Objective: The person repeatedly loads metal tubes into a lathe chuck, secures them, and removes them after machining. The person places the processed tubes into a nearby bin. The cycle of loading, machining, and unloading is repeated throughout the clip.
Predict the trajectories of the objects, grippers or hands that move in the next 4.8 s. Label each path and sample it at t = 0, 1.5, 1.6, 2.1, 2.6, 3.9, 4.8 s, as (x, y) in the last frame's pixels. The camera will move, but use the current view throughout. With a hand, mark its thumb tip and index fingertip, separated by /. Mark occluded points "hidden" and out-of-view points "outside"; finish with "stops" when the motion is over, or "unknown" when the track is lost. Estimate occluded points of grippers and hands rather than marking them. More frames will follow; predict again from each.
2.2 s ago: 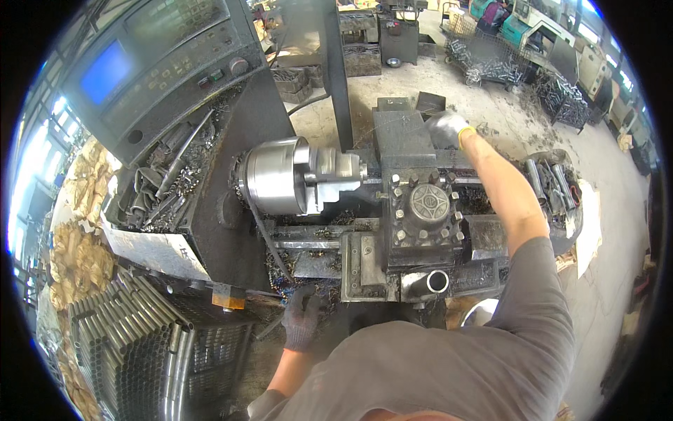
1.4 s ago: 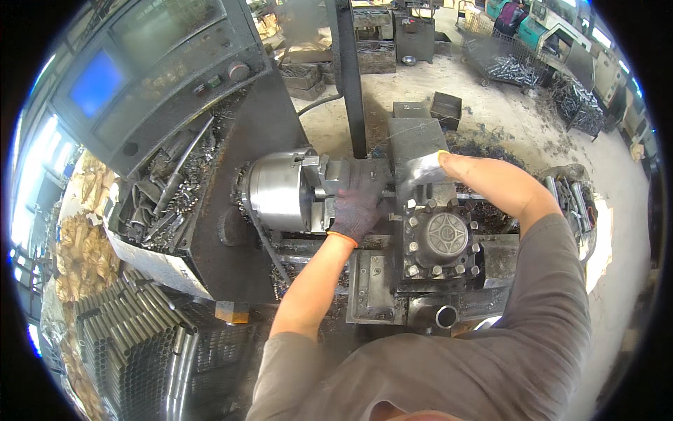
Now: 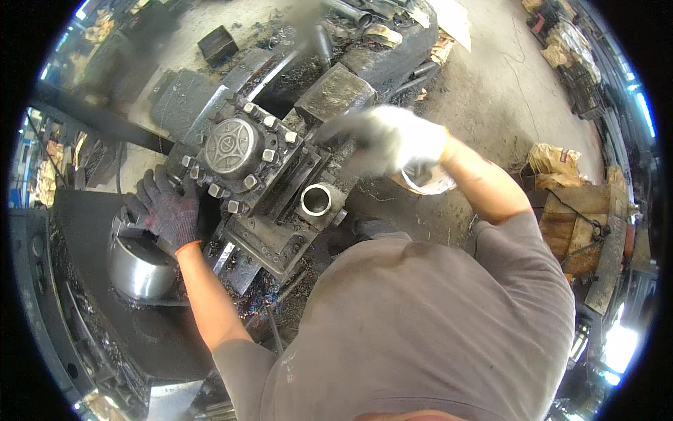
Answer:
left hand: (185, 176)/(160, 166) (226, 381)/(217, 397) (182, 358)/(165, 375) (76, 265)/(48, 283) (395, 342)/(399, 341) (415, 344)/(416, 332) outside
right hand: (366, 170)/(339, 143) (236, 101)/(207, 95) (285, 124)/(256, 121) (309, 170)/(287, 171) (310, 362)/(299, 368) outside outside

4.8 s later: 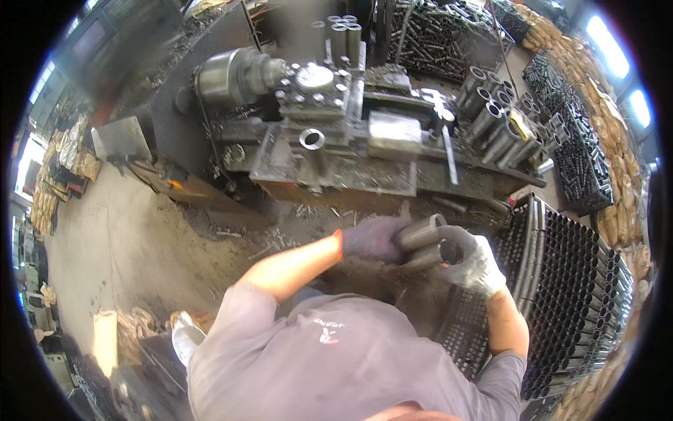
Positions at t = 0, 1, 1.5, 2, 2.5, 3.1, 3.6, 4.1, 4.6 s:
steel tube: (284, 72) (284, 72) (284, 72) (284, 72) (299, 80) (345, 88) (343, 86) (341, 84) (339, 82)
steel tube: (314, 151) (314, 151) (314, 151) (314, 151) (314, 151) (314, 151) (250, 120) (321, 92) (309, 89)
steel tube: (421, 233) (303, 145) stops
steel tube: (431, 256) (324, 150) stops
left hand: (402, 261)/(412, 233) (213, 181)/(223, 180) (173, 203)/(179, 203) (209, 196)/(208, 194) (256, 118)/(249, 98) (296, 74)/(295, 64) (245, 92)/(246, 86) (198, 166)/(207, 169) (167, 209)/(176, 213)
right hand: (443, 265)/(442, 232) (330, 169)/(327, 130) (296, 89)/(298, 80) (286, 70)/(284, 71) (302, 85)/(307, 82) (364, 95)/(359, 94) (286, 61)/(287, 54) (334, 88)/(342, 82) (303, 78)/(296, 69)

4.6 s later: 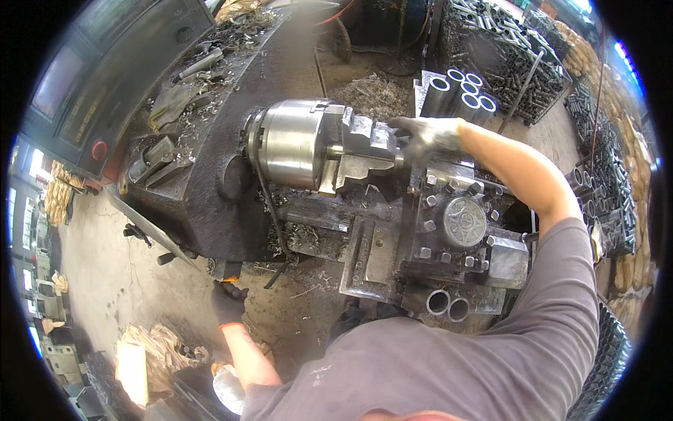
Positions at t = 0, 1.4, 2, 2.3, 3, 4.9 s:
steel tube: (452, 172) (375, 346) outside outside outside outside
steel tube: (400, 156) (398, 249) hidden hidden hidden hidden
left hand: (211, 280)/(223, 285) (371, 373)/(361, 342) outside outside outside outside
right hand: (409, 158)/(390, 129) (363, 394)/(353, 390) outside outside outside outside

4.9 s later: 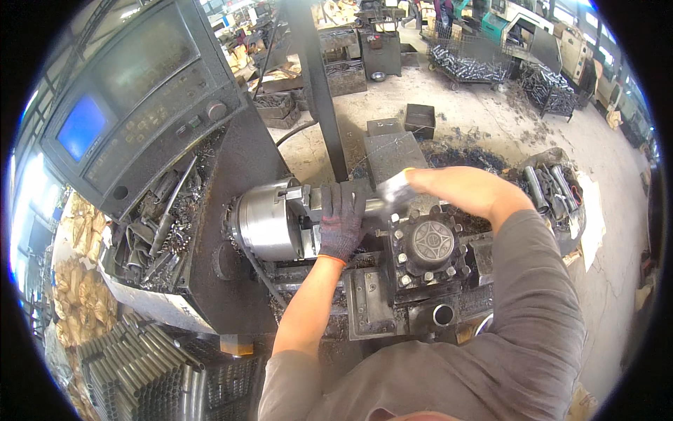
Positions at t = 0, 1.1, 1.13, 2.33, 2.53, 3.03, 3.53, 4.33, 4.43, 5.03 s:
steel tube: (432, 316) (424, 308) (422, 298) (361, 202) (363, 205) (363, 205) (363, 205) hidden hidden hidden
left hand: (366, 221)/(360, 190) (344, 264)/(340, 247) (336, 278)/(332, 263) (238, 353)/(242, 350) (230, 354)/(222, 355) (210, 155)/(180, 130) (319, 357)/(314, 357) outside outside outside
right hand: (392, 210)/(394, 210) (429, 312)/(421, 284) (438, 294)/(430, 268) (364, 203)/(349, 174) (455, 180)/(453, 154) (501, 297)/(503, 296) (419, 277)/(419, 274) (264, 403)/(263, 399) (227, 415)/(222, 410) (134, 377)/(132, 358)

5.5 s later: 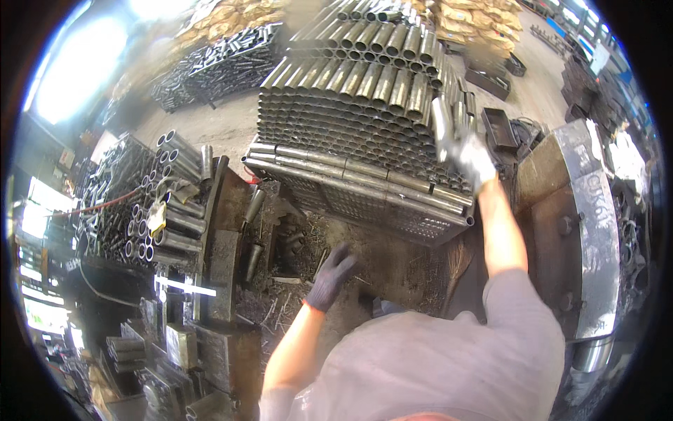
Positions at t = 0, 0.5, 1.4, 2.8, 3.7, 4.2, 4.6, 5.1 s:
steel tube: hidden hidden (158, 402) (158, 402) (158, 402) (158, 396) (159, 394) (162, 363)
steel tube: (443, 128) (269, 364) outside stops
steel tube: hidden hidden (191, 328) (137, 303) (128, 317) stops
left hand: (350, 261)/(349, 248) (310, 354)/(287, 340) (220, 407)/(210, 411) outside outside (176, 415)/(162, 415) (165, 394)/(155, 391) outside
right hand: (440, 143)/(442, 130) (435, 86)/(435, 84) (198, 316)/(190, 289) (143, 307)/(140, 292) (131, 385)/(130, 381) (168, 388)/(166, 383) (167, 385)/(170, 384) (155, 343)/(150, 340)

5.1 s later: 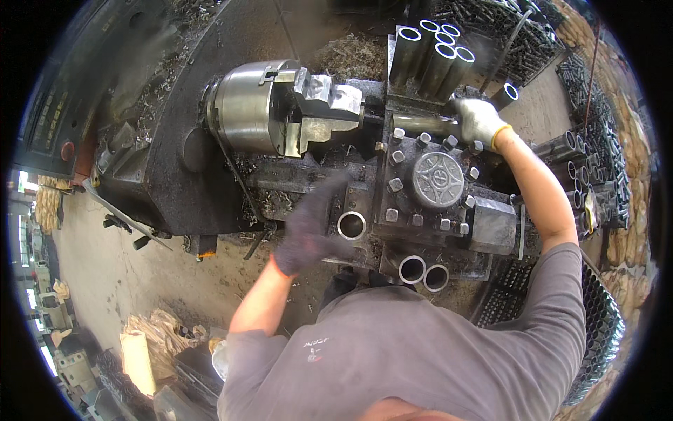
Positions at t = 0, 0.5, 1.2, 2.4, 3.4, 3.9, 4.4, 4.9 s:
steel tube: (424, 125) (424, 126) (426, 126) (539, 339) outside outside stops
steel tube: (351, 227) (359, 92) (364, 117) (371, 166) hidden hidden hidden hidden
left hand: (357, 222)/(349, 181) (301, 127)/(290, 101) (192, 259)/(205, 266) (242, 261)/(234, 256) (360, 409)/(361, 404) outside outside outside
right hand: (455, 123)/(451, 106) (398, 127)/(399, 101) (353, 98)/(341, 90) (529, 323)/(550, 292) outside outside outside outside

